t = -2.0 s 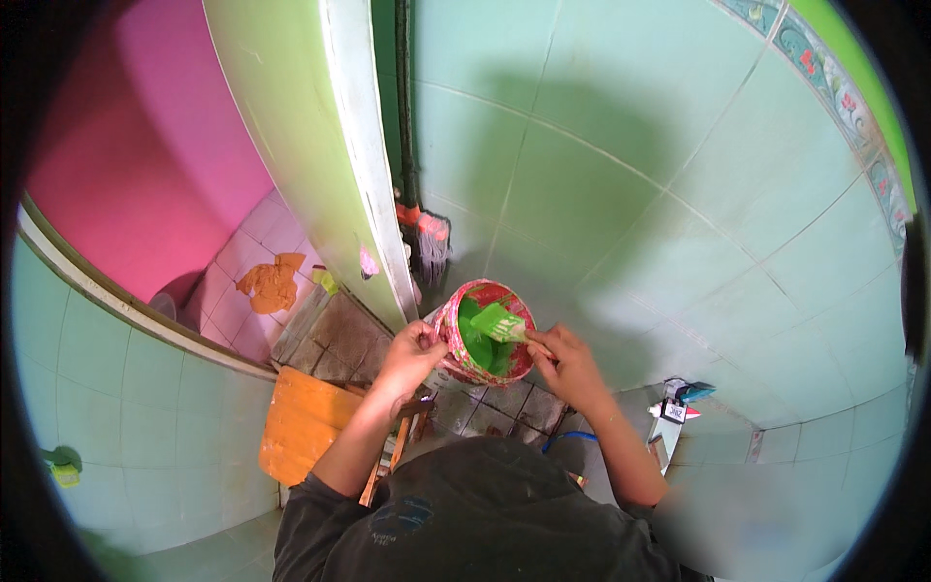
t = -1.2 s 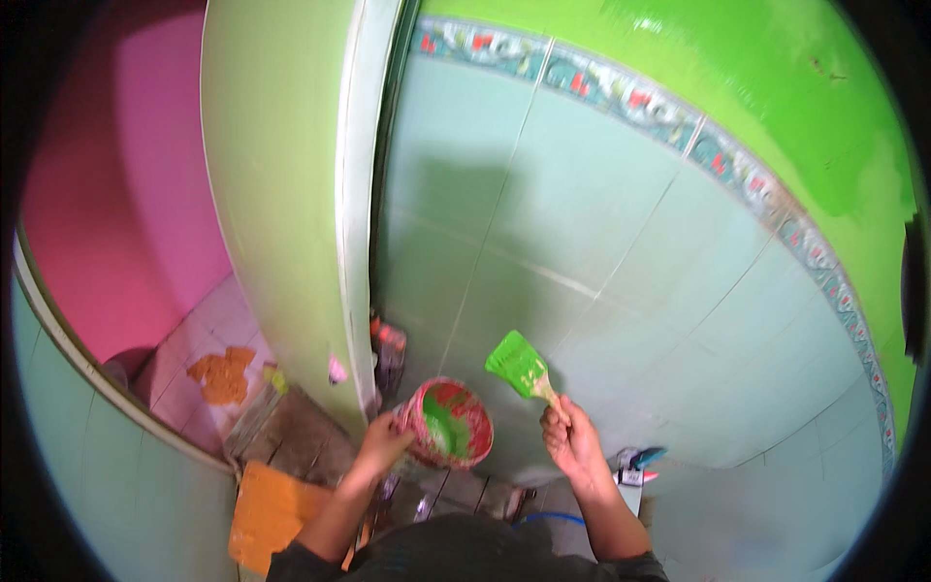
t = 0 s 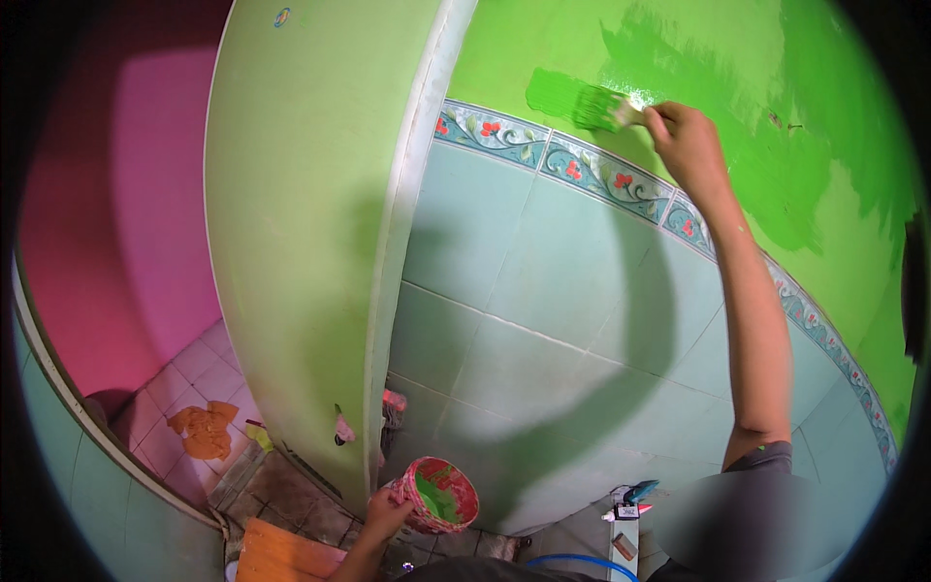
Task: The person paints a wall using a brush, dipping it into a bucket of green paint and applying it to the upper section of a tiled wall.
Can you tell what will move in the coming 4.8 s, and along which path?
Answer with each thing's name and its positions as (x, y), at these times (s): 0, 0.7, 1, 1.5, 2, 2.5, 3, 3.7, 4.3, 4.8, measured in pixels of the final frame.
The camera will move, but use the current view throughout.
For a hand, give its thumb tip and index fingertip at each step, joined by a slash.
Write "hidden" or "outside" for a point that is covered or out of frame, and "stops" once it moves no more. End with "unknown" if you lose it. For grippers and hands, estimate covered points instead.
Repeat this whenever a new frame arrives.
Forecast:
red and white paint bucket: (436, 496) (444, 502) (444, 499) (451, 497) (453, 499) (447, 503) (465, 499) (452, 503) (466, 501) (442, 510)
wooden-handled paintbrush: (615, 112) (631, 128) (646, 115) (739, 193) (696, 155) (645, 126) (807, 254) (744, 201) (796, 233) (556, 66)
left hand: (412, 503)/(401, 504) (419, 508)/(406, 508) (420, 503)/(408, 505) (425, 499)/(415, 499) (426, 502)/(417, 502) (418, 502)/(408, 501) (435, 496)/(426, 496) (425, 495)/(416, 497) (432, 495)/(425, 498) (419, 515)/(408, 516)
right hand: (650, 108)/(653, 111) (662, 126)/(669, 135) (677, 115)/(680, 119) (766, 192)/(766, 199) (705, 173)/(707, 177) (670, 134)/(672, 143) (817, 253)/(818, 267) (769, 215)/(767, 216) (799, 242)/(799, 246) (580, 77)/(584, 87)

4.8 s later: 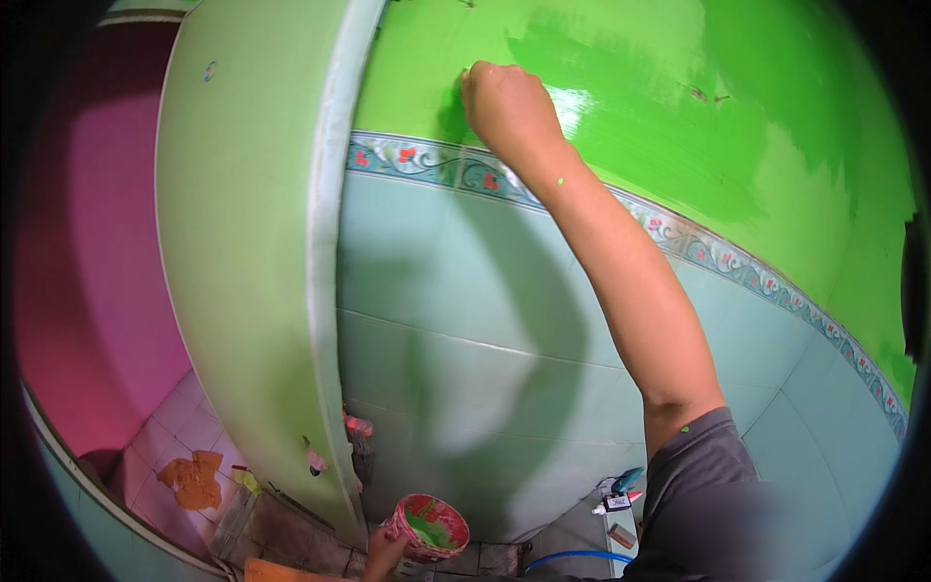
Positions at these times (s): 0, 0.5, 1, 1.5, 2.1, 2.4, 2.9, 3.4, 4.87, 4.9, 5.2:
red and white paint bucket: (429, 528) (417, 533) (416, 532) (423, 507) (432, 502) (432, 495) (435, 483) (441, 489) (427, 512) stops
wooden-handled paintbrush: (461, 87) (562, 126) (529, 109) (459, 484) (430, 495) (449, 484) (470, 475) (484, 460) outside outside (487, 57)
left hand: (407, 535)/(397, 538) (400, 539)/(391, 542) (394, 540)/(387, 543) (395, 524)/(389, 521) (406, 518)/(398, 515) (405, 506)/(397, 506) (404, 499)/(400, 497) (410, 504)/(405, 503) (403, 517)/(400, 512) (403, 519)/(400, 513) (403, 517)/(396, 521)
right hand: (485, 94)/(490, 103) (582, 113)/(592, 125) (570, 105)/(576, 109) (480, 473)/(479, 468) (431, 494)/(436, 489) (467, 471)/(467, 477) (506, 463)/(499, 474) (526, 448)/(513, 455) outside outside (498, 74)/(503, 71)

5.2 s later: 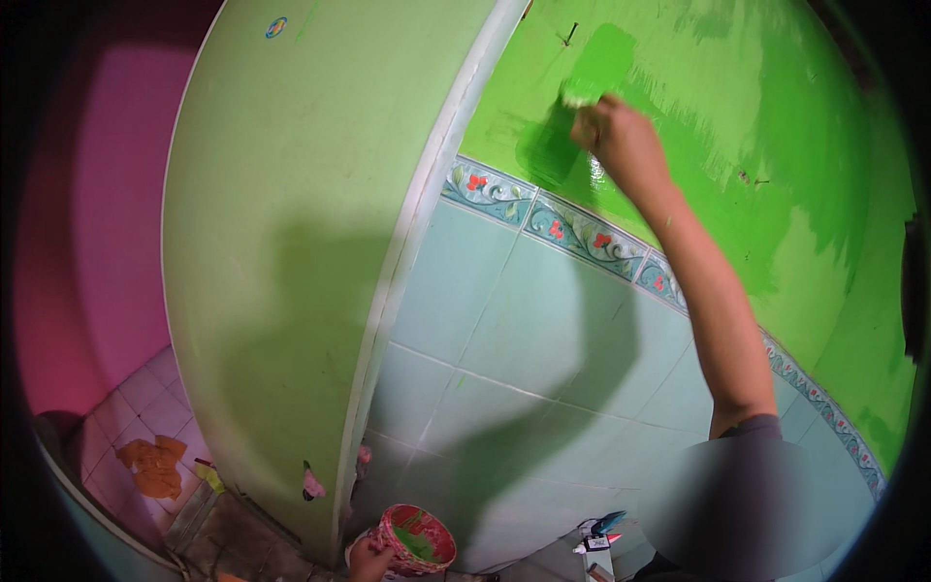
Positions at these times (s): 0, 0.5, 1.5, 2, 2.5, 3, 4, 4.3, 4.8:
red and white paint bucket: (415, 540) (414, 543) (400, 544) (401, 544) (406, 549) (403, 553) (404, 557) (407, 557) (412, 555)
wooden-handled paintbrush: (577, 100) (623, 79) (517, 120) (517, 156) (510, 132) (550, 51) (566, 104) (618, 99) (678, 104)
right hand: (586, 120)/(590, 118) (630, 62)/(634, 69) (522, 130)/(537, 129) (530, 190)/(531, 176) (523, 166)/(526, 155) (548, 36)/(554, 40) (588, 82)/(587, 96) (636, 82)/(634, 93) (696, 96)/(689, 99)

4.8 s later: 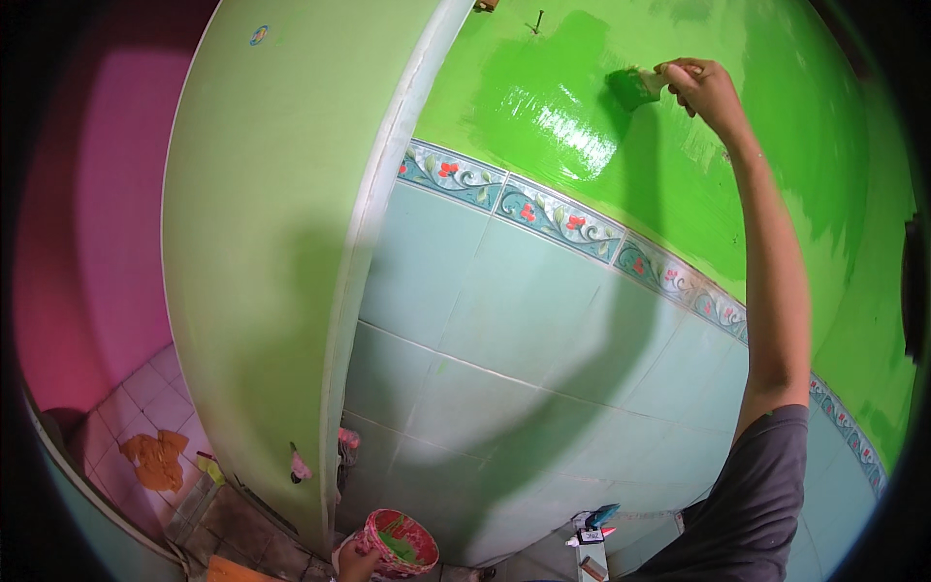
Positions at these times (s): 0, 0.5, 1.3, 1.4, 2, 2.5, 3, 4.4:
red and white paint bucket: (399, 543) (404, 543) (408, 540) (404, 539) (410, 536) (414, 533) (421, 537) (418, 542)
wooden-handled paintbrush: (646, 83) (673, 85) (641, 89) (621, 126) (621, 118) (718, 139) (683, 177) (734, 125)
left hand: (375, 545)/(368, 538) (380, 546)/(376, 535) (385, 544)/(379, 536) (383, 544)/(376, 536) (386, 541)/(377, 543) stops
right hand: (663, 73)/(658, 77) (691, 81)/(684, 83) (648, 104)/(649, 96) (636, 144)/(636, 135) (626, 140)/(629, 137) (734, 130)/(730, 133) (690, 199)/(688, 188) (744, 134)/(739, 130)

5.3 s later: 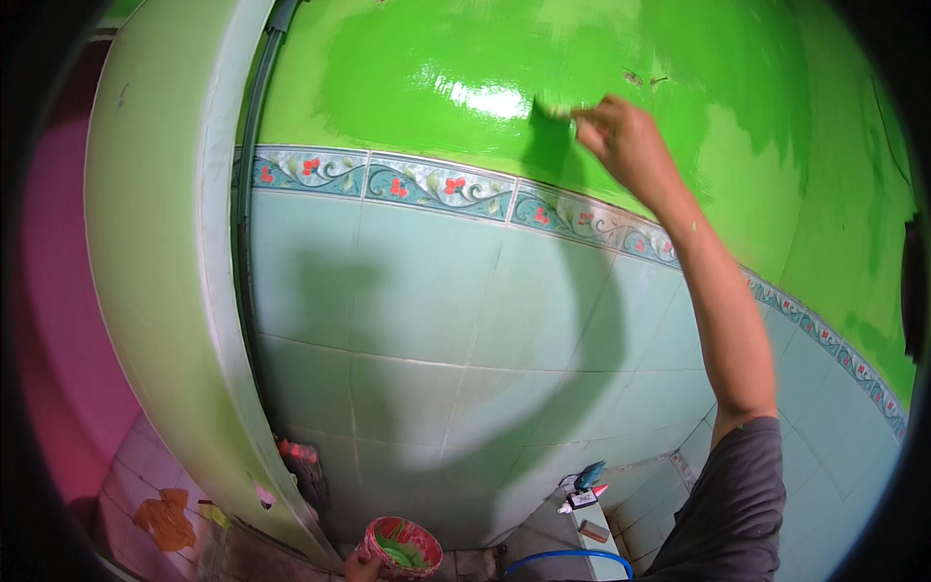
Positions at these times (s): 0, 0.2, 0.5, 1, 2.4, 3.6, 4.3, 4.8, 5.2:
red and white paint bucket: (402, 547) (402, 550) (397, 549) (394, 550) (416, 549) (428, 540) (428, 530) (432, 523) (439, 531)
wooden-handled paintbrush: (560, 112) (545, 167) (559, 51) (555, 94) (696, 130) (706, 209) (704, 205) (745, 126) (719, 188)
left hand: (377, 553)/(374, 553) (376, 554)/(374, 558) (374, 554)/(372, 557) (369, 555)/(366, 557) (389, 551)/(383, 554) (395, 548)/(392, 549) (397, 544)/(392, 546) (404, 539)/(400, 540) (412, 544)/(408, 548)
right hand: (584, 125)/(583, 119) (570, 162)/(567, 160) (574, 64)/(577, 64) (574, 89)/(576, 88) (712, 144)/(707, 138) (730, 211)/(724, 208) (723, 220)/(717, 210) (755, 131)/(750, 126) (735, 207)/(729, 195)

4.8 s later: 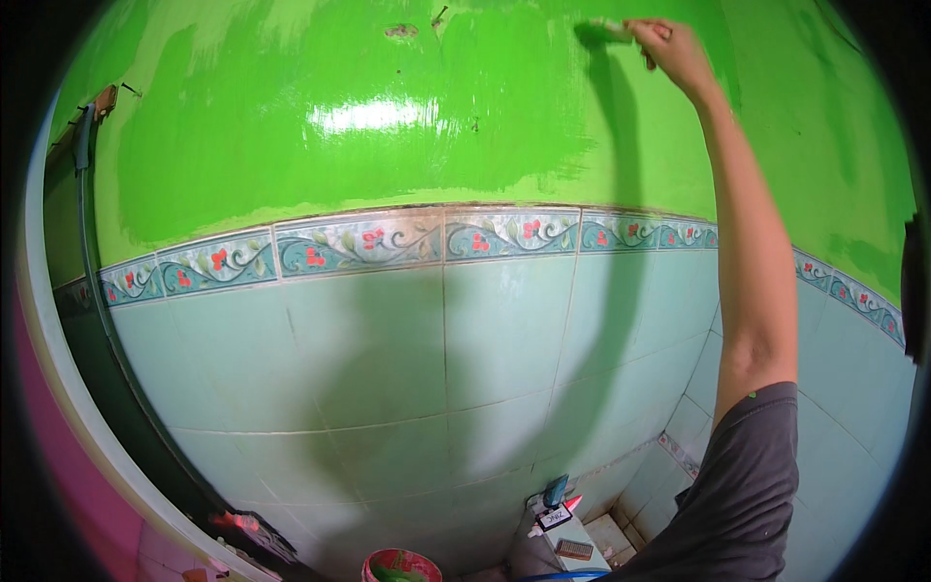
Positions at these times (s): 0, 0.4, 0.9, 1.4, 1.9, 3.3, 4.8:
red and white paint bucket: (402, 567) (403, 577) outside outside outside hidden hidden
wooden-handled paintbrush: (612, 32) (592, 125) (601, 191) (570, 136) (406, 481) outside hidden
right hand: (627, 32)/(622, 30) (623, 144)/(614, 131) (645, 185)/(632, 184) (602, 133)/(598, 129) (462, 491)/(453, 476) outside unknown

